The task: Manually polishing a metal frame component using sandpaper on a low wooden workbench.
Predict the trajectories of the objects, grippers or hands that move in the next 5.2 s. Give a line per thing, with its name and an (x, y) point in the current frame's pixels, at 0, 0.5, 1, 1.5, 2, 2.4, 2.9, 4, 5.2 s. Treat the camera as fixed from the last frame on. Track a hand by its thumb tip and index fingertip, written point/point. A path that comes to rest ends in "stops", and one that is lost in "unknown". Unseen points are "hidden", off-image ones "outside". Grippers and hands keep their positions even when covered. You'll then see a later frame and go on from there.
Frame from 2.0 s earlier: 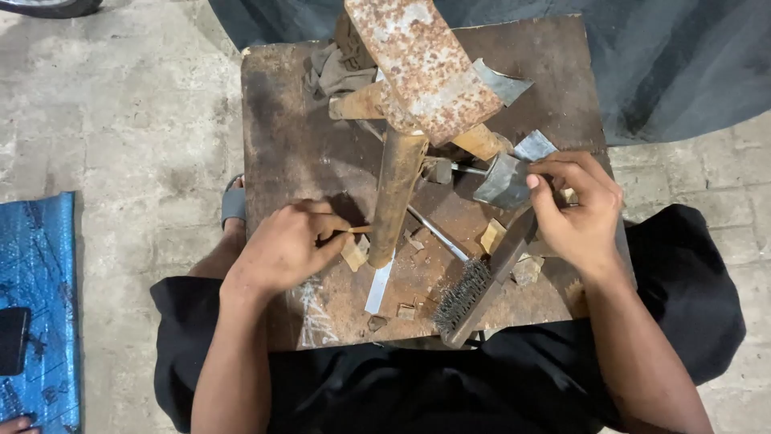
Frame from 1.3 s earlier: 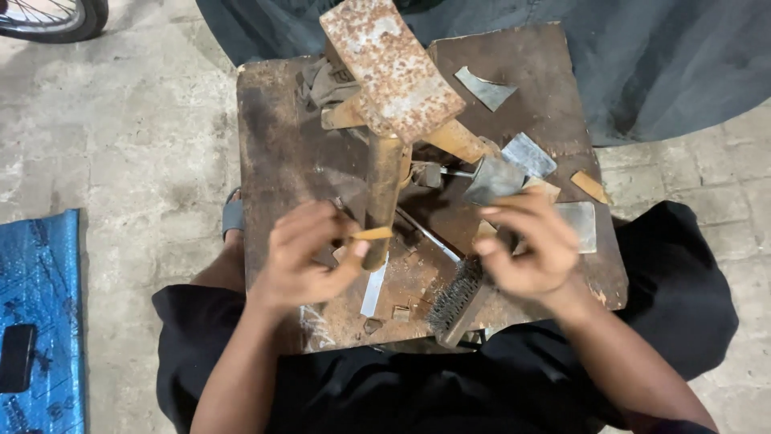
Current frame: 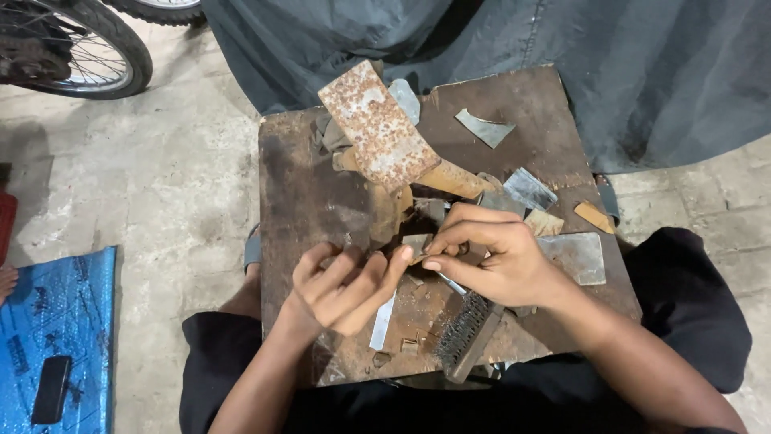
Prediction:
small folded orange sandpaper: (417, 258) (408, 240) (407, 225) (402, 215) (411, 221) (405, 234) (397, 236) (407, 208) (400, 222)
left hand: (396, 251)/(404, 253) (398, 240)/(403, 246) (396, 242)/(401, 231) (378, 221)/(369, 208) (395, 221)/(381, 204) (391, 226)/(378, 206) (382, 220)/(371, 194) (381, 234)/(365, 206) (375, 233)/(360, 207)
right hand: (428, 262)/(432, 255) (422, 232)/(423, 226) (412, 226)/(415, 219) (405, 213)/(411, 210) (413, 216)/(418, 219) (409, 232)/(418, 228) (393, 233)/(403, 233) (412, 216)/(405, 218) (402, 232)/(399, 240)

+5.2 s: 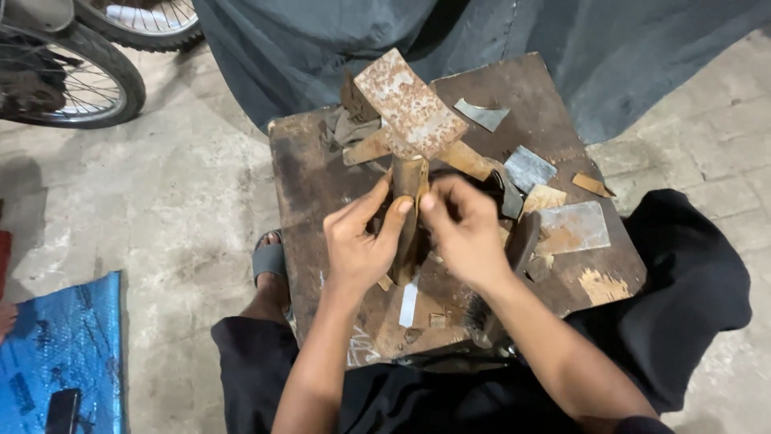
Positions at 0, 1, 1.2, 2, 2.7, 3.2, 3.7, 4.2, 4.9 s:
small folded orange sandpaper: (423, 192) (425, 192) (416, 243) hidden hidden hidden hidden (458, 316) (506, 147)
left hand: (405, 199)/(390, 175) (407, 200)/(390, 174) (408, 203)/(392, 177) (407, 206)/(389, 181) (405, 205)/(388, 179) (405, 208)/(389, 182) (405, 209)/(387, 180) (428, 226)/(397, 173) (492, 159)/(450, 29)
right hand: (426, 200)/(423, 209) (426, 201)/(424, 211) (421, 238)/(422, 248) (403, 272)/(418, 270) (400, 267)/(414, 267) (401, 290)/(402, 288) (459, 246)/(476, 255) (469, 333)/(467, 325) (511, 155)/(513, 136)

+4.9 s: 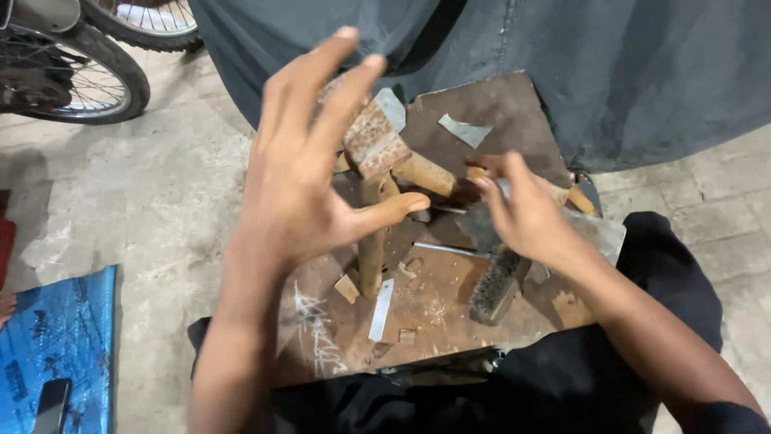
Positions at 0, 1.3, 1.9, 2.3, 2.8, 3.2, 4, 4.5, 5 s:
rusty metal tripod stand: (385, 175) (367, 229) (356, 240) (335, 228) (346, 233) (374, 245) (365, 195) (351, 195) (352, 193)
small folded orange sandpaper: (476, 175) hidden hidden (366, 221) (376, 173) (499, 249) (440, 204) hidden hidden
left hand: (438, 192)/(381, 63) (230, 256)/(265, 246) (312, 324)/(268, 270) (317, 313)/(287, 299) (331, 383)/(307, 298) (354, 243)/(330, 231) (365, 225)/(340, 213) (360, 226)/(343, 223) (362, 227)/(345, 222)
right hand: (481, 183)/(484, 164) (323, 131)/(339, 117) (272, 177)/(284, 156) (378, 216)/(379, 216) (380, 164)/(392, 166) (485, 262)/(508, 255) (447, 208)/(456, 206) (400, 234)/(403, 237) (401, 232)/(408, 213)

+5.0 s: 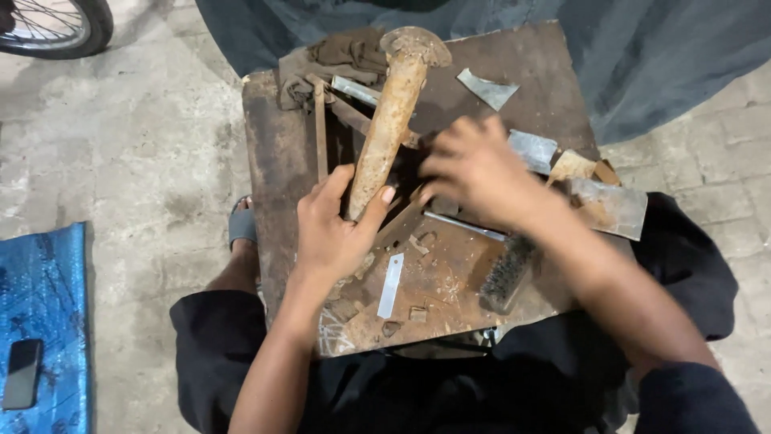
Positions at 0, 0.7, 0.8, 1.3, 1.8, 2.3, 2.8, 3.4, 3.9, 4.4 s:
small folded orange sandpaper: hidden (450, 172) (435, 176) (431, 192) (429, 190) (443, 180) (442, 180) (426, 197) (420, 194) (431, 182)
right hand: (420, 196)/(429, 175) (456, 178)/(464, 150) (440, 184)/(447, 155) (439, 196)/(444, 155) (440, 192)/(447, 151) (449, 185)/(450, 152) (446, 184)/(453, 154) (437, 192)/(448, 147) (432, 191)/(453, 146) (437, 180)/(453, 152)

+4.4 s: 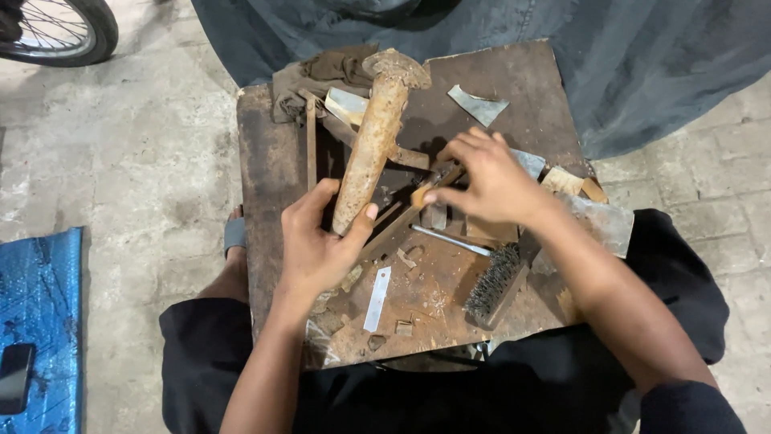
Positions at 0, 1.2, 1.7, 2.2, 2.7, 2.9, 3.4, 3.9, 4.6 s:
small folded orange sandpaper: (420, 197) (425, 194) (424, 191) (408, 203) (408, 214) (422, 200) (438, 191) (431, 193) (423, 199)
left hand: (371, 204)/(354, 209) (373, 206)/(361, 202) stops
right hand: (426, 195)/(442, 167) (434, 195)/(443, 159) (430, 195)/(439, 161) (415, 212)/(439, 163) (417, 214)/(442, 161) (428, 203)/(446, 163) (438, 196)/(458, 166) (434, 205)/(451, 166) (427, 199)/(450, 167)

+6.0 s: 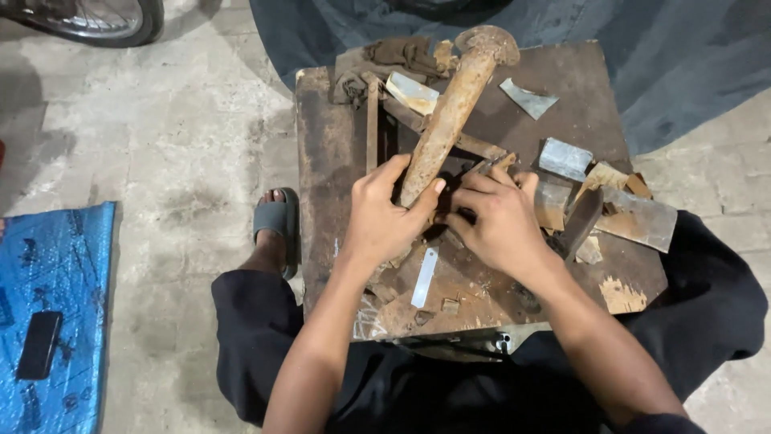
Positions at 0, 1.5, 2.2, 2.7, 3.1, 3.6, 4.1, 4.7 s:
rusty metal tripod stand: (430, 151) (451, 157) (445, 157) (442, 157) stops
small folded orange sandpaper: hidden (558, 295) (480, 191) (491, 176) (493, 172) (479, 185) (477, 176) (485, 175)
left hand: (440, 184)/(423, 168) (450, 186)/(442, 174) (444, 187)/(437, 172) (444, 188)/(434, 173) stops
right hand: (449, 218)/(459, 215) (556, 288)/(564, 301) (476, 197)/(482, 194) (495, 182)/(499, 188) (494, 176)/(498, 183) (476, 190)/(489, 192) (477, 185)/(483, 187) (485, 179)/(493, 186)

